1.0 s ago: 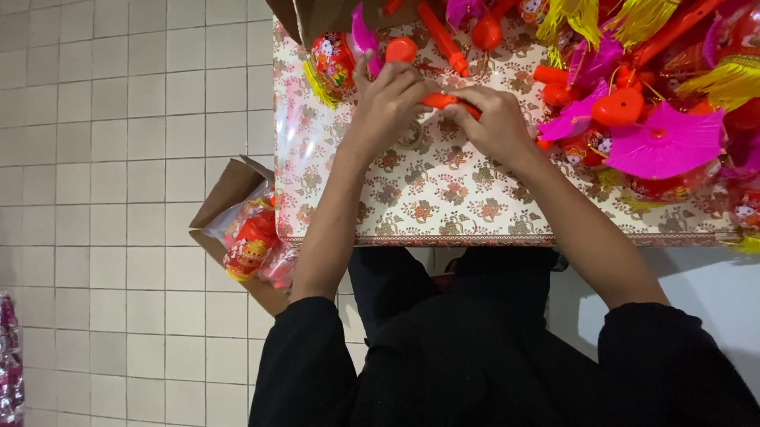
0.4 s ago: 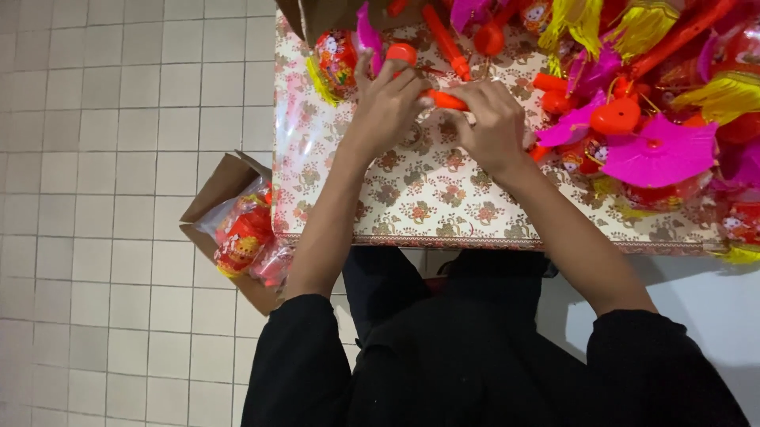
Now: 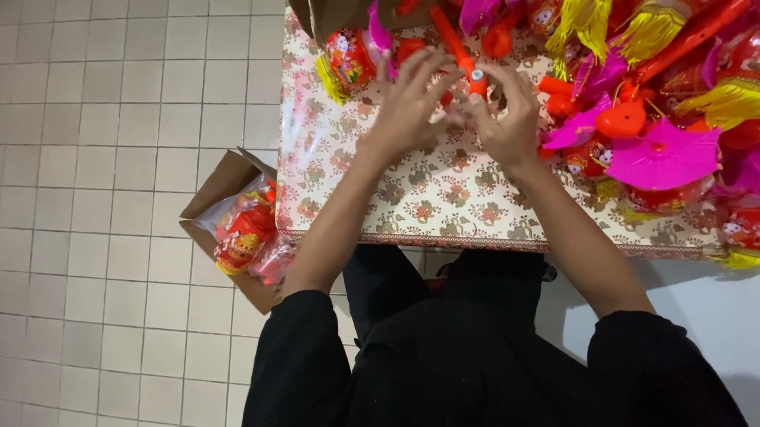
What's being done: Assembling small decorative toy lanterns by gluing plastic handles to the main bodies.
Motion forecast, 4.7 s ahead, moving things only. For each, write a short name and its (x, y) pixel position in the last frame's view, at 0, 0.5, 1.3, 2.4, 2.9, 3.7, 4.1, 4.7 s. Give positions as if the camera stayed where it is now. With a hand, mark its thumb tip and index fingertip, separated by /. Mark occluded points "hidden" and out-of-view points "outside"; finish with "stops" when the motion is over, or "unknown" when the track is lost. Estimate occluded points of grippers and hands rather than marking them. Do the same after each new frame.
red plastic handle tube: (477, 85) (415, 54) (431, 80) (421, 76) (481, 85) (466, 99) (464, 108) (467, 93)
small red handle cap: (446, 100) (446, 100) (446, 100) (446, 100) (431, 103) (426, 93) (429, 100) (421, 87)
white and blue battery: (477, 75) (508, 84) hidden hidden hidden hidden hidden hidden
left hand: (463, 116)/(462, 71) (417, 63)/(416, 45) (430, 94)/(447, 85) (430, 83)/(420, 67) (417, 103)/(446, 81) (449, 109)/(440, 84) (447, 114)/(441, 99) (436, 95)/(435, 81)
right hand: (477, 92)/(479, 66) (515, 85)/(520, 82) (461, 96)/(448, 83) (440, 119)/(443, 93) (482, 96)/(483, 71) (474, 109)/(465, 89) (472, 109)/(464, 99) (492, 89)/(488, 83)

